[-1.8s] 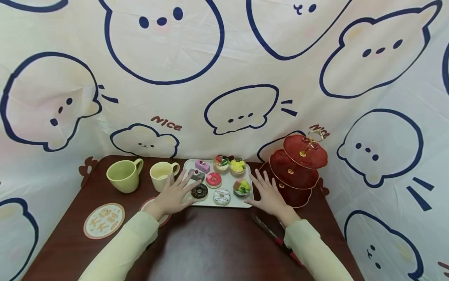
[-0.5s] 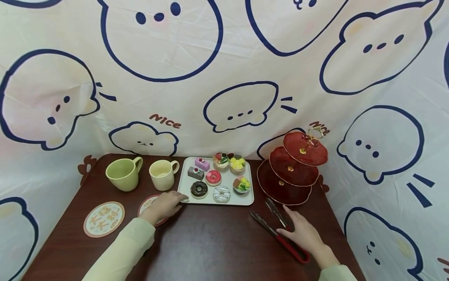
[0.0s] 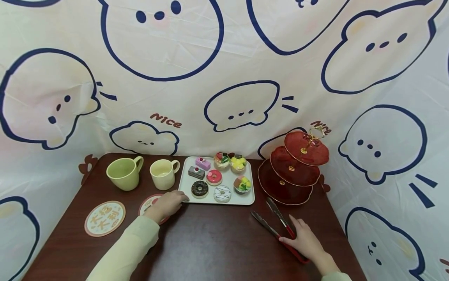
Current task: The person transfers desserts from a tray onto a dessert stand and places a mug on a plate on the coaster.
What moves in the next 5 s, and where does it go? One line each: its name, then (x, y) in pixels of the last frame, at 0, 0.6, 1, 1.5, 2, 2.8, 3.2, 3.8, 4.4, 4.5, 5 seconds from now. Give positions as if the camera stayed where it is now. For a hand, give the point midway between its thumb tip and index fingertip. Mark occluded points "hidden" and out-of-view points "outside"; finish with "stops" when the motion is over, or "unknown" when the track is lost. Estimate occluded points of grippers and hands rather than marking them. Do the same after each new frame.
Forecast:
red-handled metal tongs: (281, 231) (281, 230) (281, 229) (277, 223) (272, 216) (266, 207) (263, 202) (262, 201) (261, 201) (262, 201) (266, 193)
tart with green, yellow and brown toppings: (243, 184) (243, 184) (243, 184) (243, 184) (243, 184) (243, 184) (243, 184) (243, 185) (243, 185) (243, 184) (247, 174)
right hand: (279, 227) (279, 235) (281, 236) (278, 229) (272, 221) (267, 211) (264, 207) (262, 204) (262, 205) (262, 204) (266, 198)

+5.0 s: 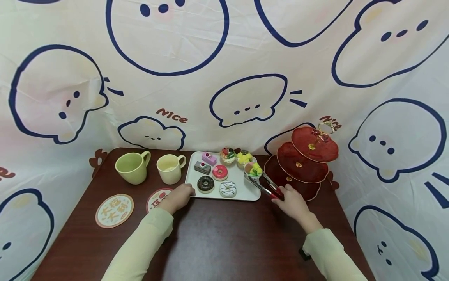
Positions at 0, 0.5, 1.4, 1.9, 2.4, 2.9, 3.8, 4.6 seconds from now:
red-handled metal tongs: (272, 190) (284, 186) (291, 190) (291, 190) (291, 191) (292, 192) (299, 200) (288, 195)
tart with green, yellow and brown toppings: (253, 170) (267, 165) (276, 171) stops
right hand: (272, 194) (283, 192) (291, 197) (291, 197) (291, 197) (292, 200) (299, 207) (291, 201)

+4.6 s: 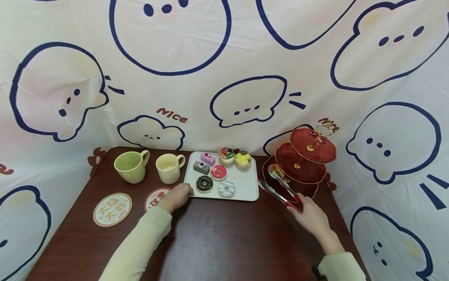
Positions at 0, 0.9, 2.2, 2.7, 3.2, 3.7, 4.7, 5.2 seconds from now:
red-handled metal tongs: (286, 195) (268, 186) (257, 177) (256, 175) (257, 175) (262, 177) (279, 190) (288, 198)
yellow fruit tart: (243, 160) (243, 160) (243, 160) (244, 159) (245, 158) (248, 158) (261, 168) (270, 175)
right hand: (289, 201) (269, 190) (258, 181) (256, 179) (257, 180) (262, 181) (278, 193) (288, 202)

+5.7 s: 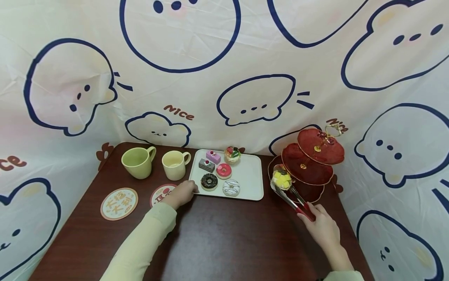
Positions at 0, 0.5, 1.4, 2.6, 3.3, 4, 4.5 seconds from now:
red-handled metal tongs: (300, 205) (305, 211) (315, 214) (321, 202) (318, 197) (318, 196) (321, 199)
yellow fruit tart: (282, 180) (286, 185) (299, 188) hidden hidden hidden hidden
right hand: (299, 209) (303, 215) (315, 218) (320, 205) (318, 201) (318, 201) (321, 203)

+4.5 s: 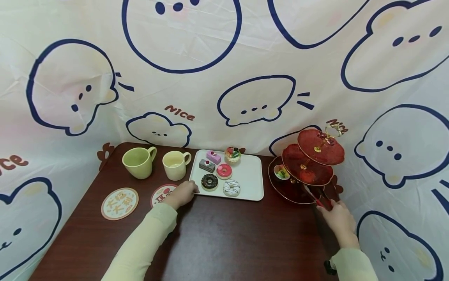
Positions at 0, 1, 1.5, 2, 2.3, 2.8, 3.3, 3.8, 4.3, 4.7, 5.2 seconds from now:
red-handled metal tongs: (321, 200) (326, 214) (320, 217) (304, 208) (290, 197) (273, 181) (261, 175) (254, 173) (250, 172) stops
right hand: (321, 203) (326, 216) (319, 219) (304, 212) (292, 201) (272, 186) (262, 179) (255, 177) (249, 174) stops

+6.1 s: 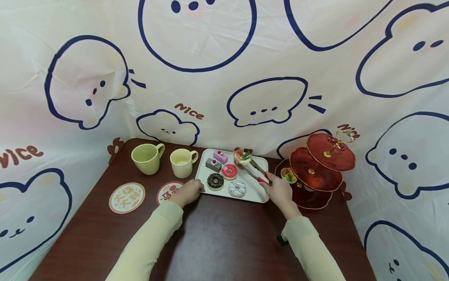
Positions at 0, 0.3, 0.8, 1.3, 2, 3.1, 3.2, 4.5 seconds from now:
red-handled metal tongs: (259, 175) (263, 179) (270, 186) (279, 195) (296, 207) (311, 215) (313, 217) (322, 213)
tart with red and green fruit on cream: (243, 157) (245, 160) (251, 166) (261, 171) (279, 180) (294, 188) (296, 189) (306, 191)
right hand: (259, 178) (262, 182) (270, 189) (281, 197) (297, 210) (311, 219) (313, 220) (321, 216)

